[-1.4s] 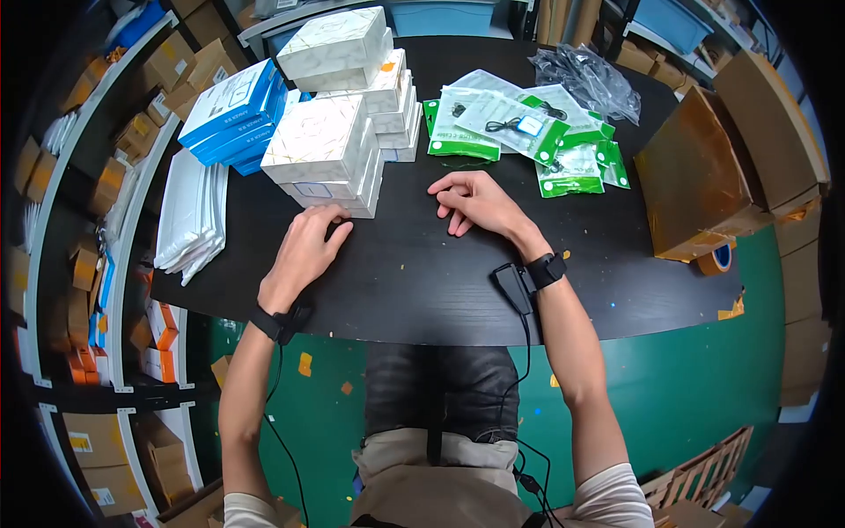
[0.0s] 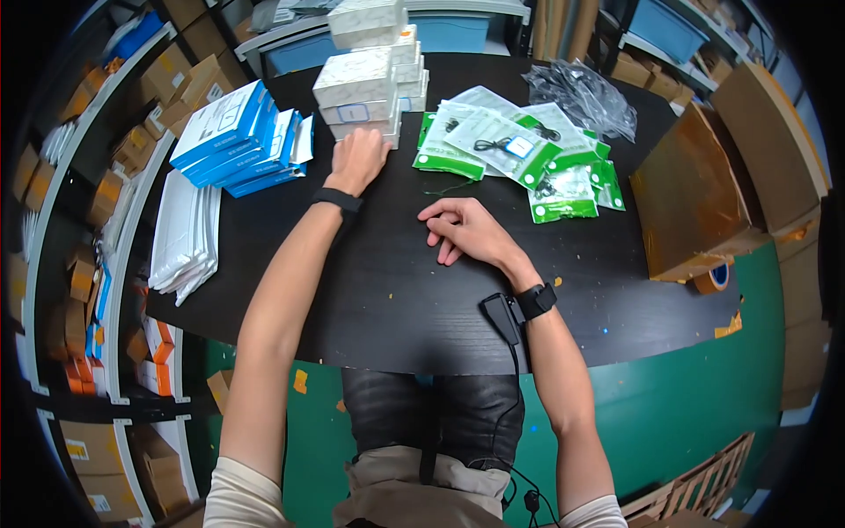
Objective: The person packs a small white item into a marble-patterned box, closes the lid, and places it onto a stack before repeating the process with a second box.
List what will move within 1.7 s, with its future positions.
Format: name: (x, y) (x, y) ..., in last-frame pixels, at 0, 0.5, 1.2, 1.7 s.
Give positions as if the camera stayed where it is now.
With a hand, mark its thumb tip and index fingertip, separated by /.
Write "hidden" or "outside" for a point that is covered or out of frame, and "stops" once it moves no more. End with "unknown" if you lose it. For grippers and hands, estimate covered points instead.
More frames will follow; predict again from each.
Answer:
left hand: (390, 142)/(371, 147) (391, 125)/(383, 128) (384, 182)/(376, 157) (382, 234)/(369, 197)
right hand: (430, 224)/(422, 223) (428, 224)/(419, 221) (432, 217)/(423, 214) (450, 197)/(440, 196)

